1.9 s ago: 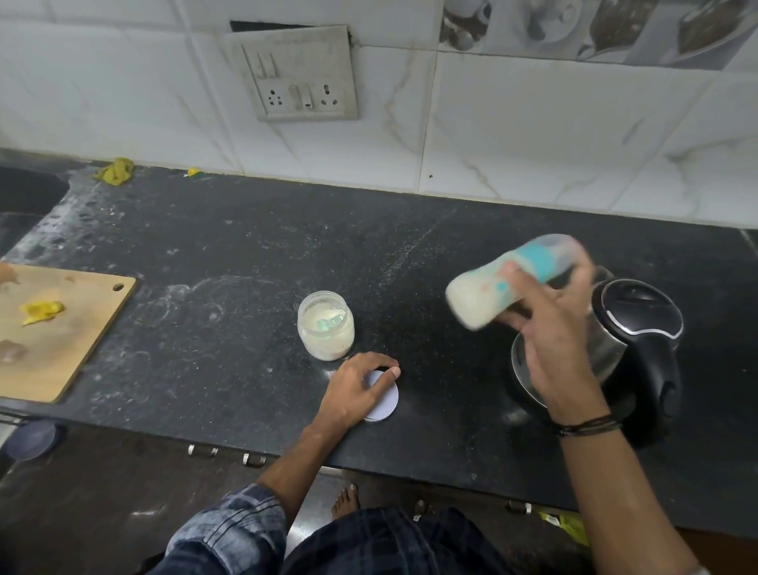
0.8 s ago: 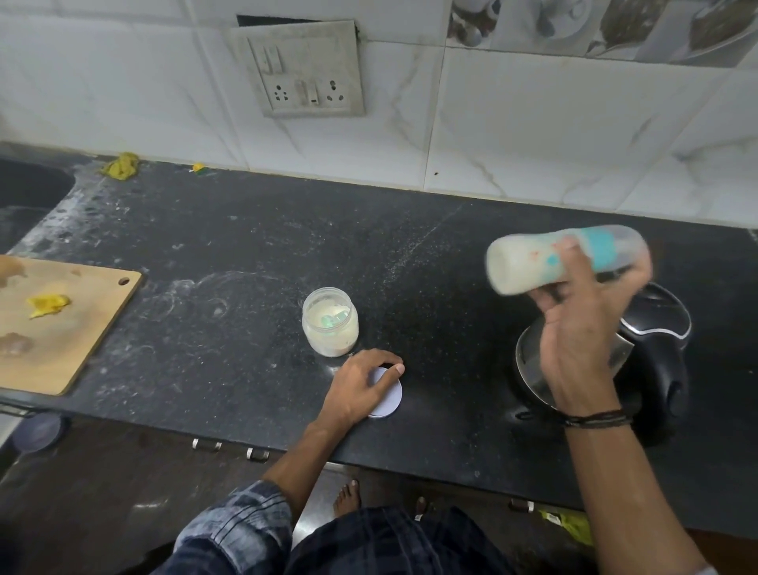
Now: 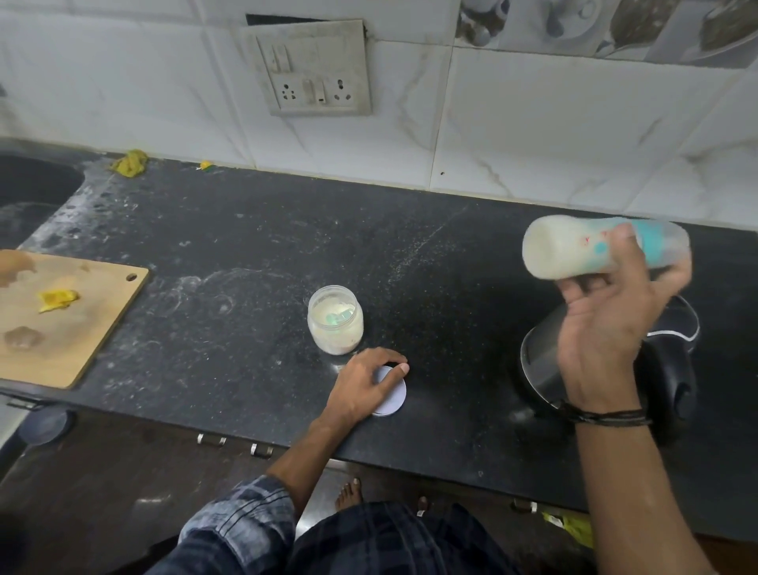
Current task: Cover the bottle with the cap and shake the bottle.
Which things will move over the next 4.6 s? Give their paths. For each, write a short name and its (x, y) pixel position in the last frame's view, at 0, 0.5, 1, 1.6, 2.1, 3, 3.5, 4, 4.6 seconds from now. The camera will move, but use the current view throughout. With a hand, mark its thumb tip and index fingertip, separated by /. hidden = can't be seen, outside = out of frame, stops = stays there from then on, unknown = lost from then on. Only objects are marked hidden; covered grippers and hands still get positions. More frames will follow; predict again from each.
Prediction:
baby bottle with teal collar and clear cap: (604, 247) (569, 257) (528, 271) (547, 272) (528, 280) (547, 268) (533, 270) (587, 257) (573, 262)
right hand: (599, 233)/(643, 229) (562, 241)/(616, 228) (525, 256)/(576, 226) (542, 259)/(592, 235) (526, 268)/(580, 231) (546, 252)/(602, 223) (533, 254)/(589, 230) (577, 246)/(630, 237) (560, 251)/(615, 241)

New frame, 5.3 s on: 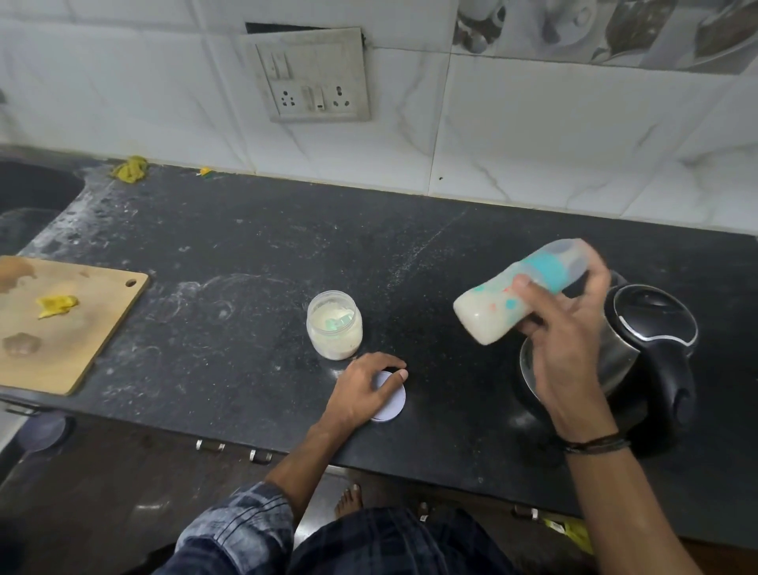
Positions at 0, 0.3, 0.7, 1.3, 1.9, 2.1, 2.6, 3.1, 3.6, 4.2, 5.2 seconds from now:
baby bottle with teal collar and clear cap: (521, 289) (525, 287) (571, 270) (555, 275) (520, 283) (519, 287) (513, 291) (520, 289) (516, 282) (497, 293) (538, 273)
right hand: (519, 273)/(568, 246) (525, 272)/(575, 243) (563, 258)/(607, 250) (546, 262)/(591, 255) (528, 266)/(557, 253) (527, 271)/(550, 257) (531, 272)/(524, 269) (517, 274)/(566, 251) (514, 269)/(565, 239) (495, 278)/(544, 245) (529, 259)/(571, 249)

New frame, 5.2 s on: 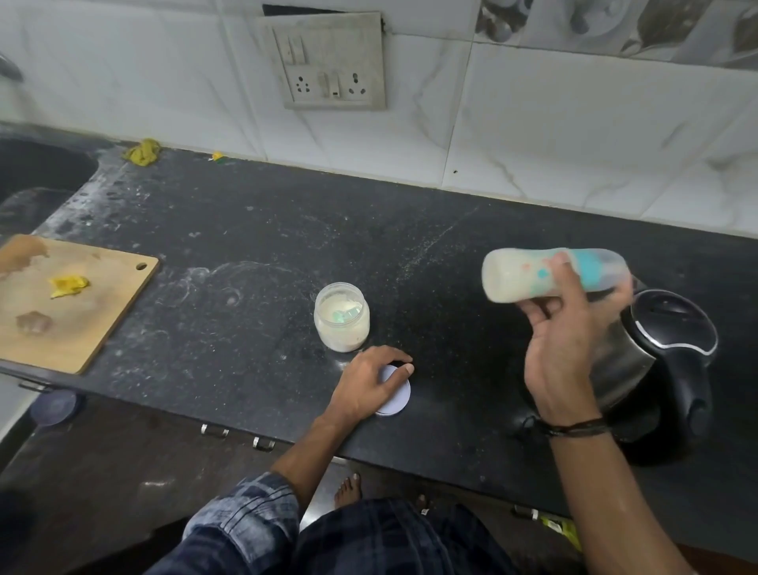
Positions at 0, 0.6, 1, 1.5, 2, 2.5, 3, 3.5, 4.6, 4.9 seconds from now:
baby bottle with teal collar and clear cap: (553, 274) (520, 280) (541, 276) (512, 287) (563, 273) (550, 278) (504, 291) (534, 269) (560, 263) (550, 266)
right hand: (545, 259)/(589, 251) (519, 267)/(576, 240) (525, 265)/(598, 236) (510, 273)/(567, 238) (544, 267)/(613, 254) (538, 266)/(597, 253) (493, 283)/(553, 245) (524, 257)/(581, 236) (551, 254)/(605, 244) (536, 256)/(599, 240)

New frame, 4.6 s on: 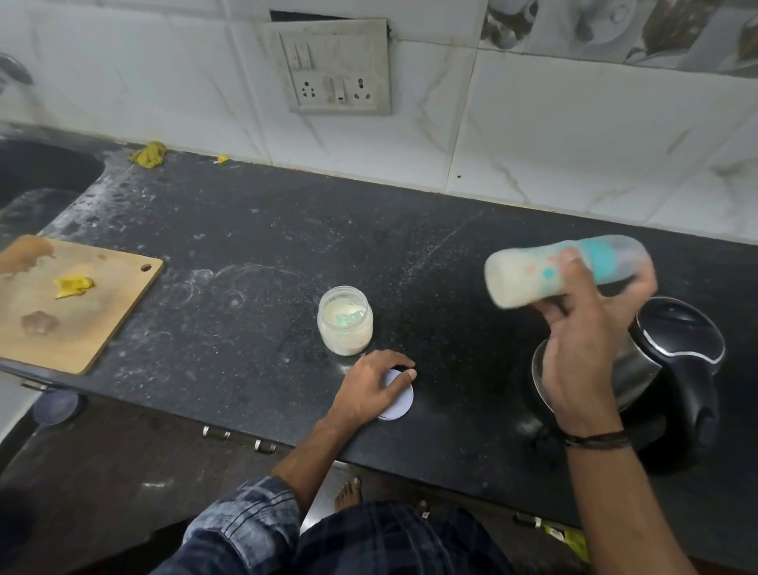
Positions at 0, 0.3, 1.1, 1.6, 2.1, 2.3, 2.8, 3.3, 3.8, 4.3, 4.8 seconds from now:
baby bottle with teal collar and clear cap: (565, 269) (556, 272) (520, 288) (533, 284) (570, 276) (525, 285) (525, 284) (565, 272) (528, 286) (511, 288) (573, 268)
right hand: (556, 260)/(611, 250) (541, 261)/(604, 247) (518, 276)/(581, 243) (527, 271)/(583, 251) (557, 263)/(620, 259) (517, 274)/(580, 246) (522, 271)/(581, 245) (559, 260)/(610, 249) (521, 274)/(586, 241) (517, 272)/(571, 243) (567, 258)/(639, 239)

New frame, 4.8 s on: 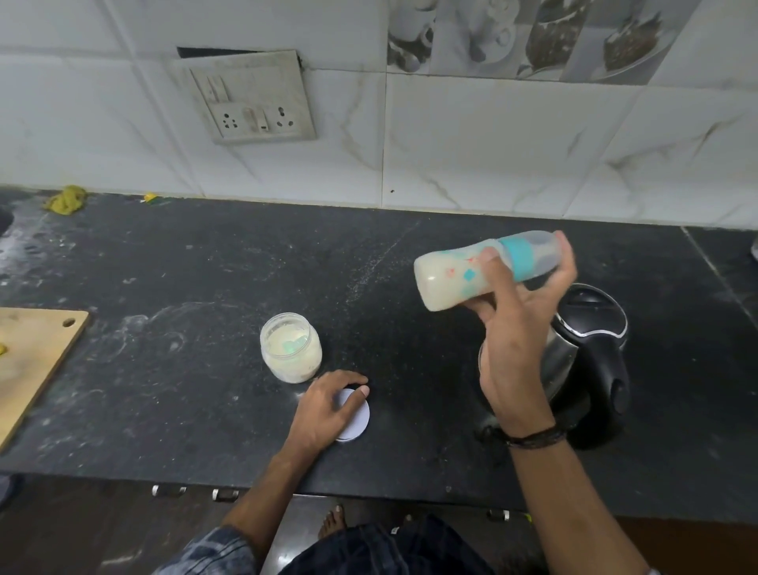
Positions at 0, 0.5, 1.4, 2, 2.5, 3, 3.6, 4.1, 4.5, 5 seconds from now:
baby bottle with teal collar and clear cap: (487, 269) (480, 275) (457, 295) (460, 287) (465, 283) (496, 268) (488, 268) (499, 267) (496, 269) (484, 273)
right hand: (478, 261)/(538, 236) (481, 260)/(527, 233) (455, 283)/(499, 247) (456, 275)/(503, 235) (468, 269)/(515, 238) (492, 256)/(538, 240) (484, 255)/(533, 234) (501, 249)/(552, 234) (493, 254)/(542, 241) (487, 257)/(535, 240)

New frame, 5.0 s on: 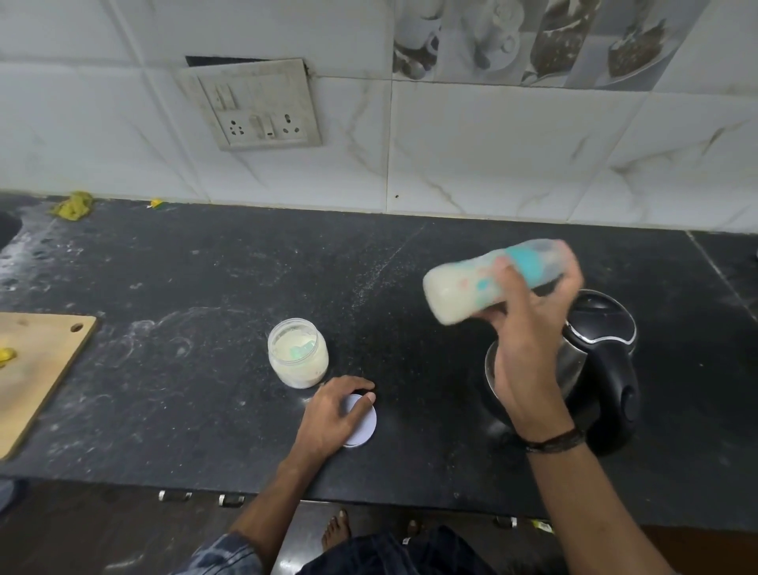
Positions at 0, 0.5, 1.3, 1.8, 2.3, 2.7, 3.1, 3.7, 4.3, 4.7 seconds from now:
baby bottle with teal collar and clear cap: (493, 280) (454, 297) (496, 266) (497, 275) (466, 289) (510, 272) (456, 292) stops
right hand: (497, 264)/(544, 247) (453, 277)/(490, 239) (496, 243)/(535, 231) (498, 257)/(543, 246) (468, 271)/(510, 234) (514, 252)/(551, 243) (460, 266)/(497, 236) (459, 261)/(496, 238) (463, 266)/(503, 242) (456, 265)/(492, 242)

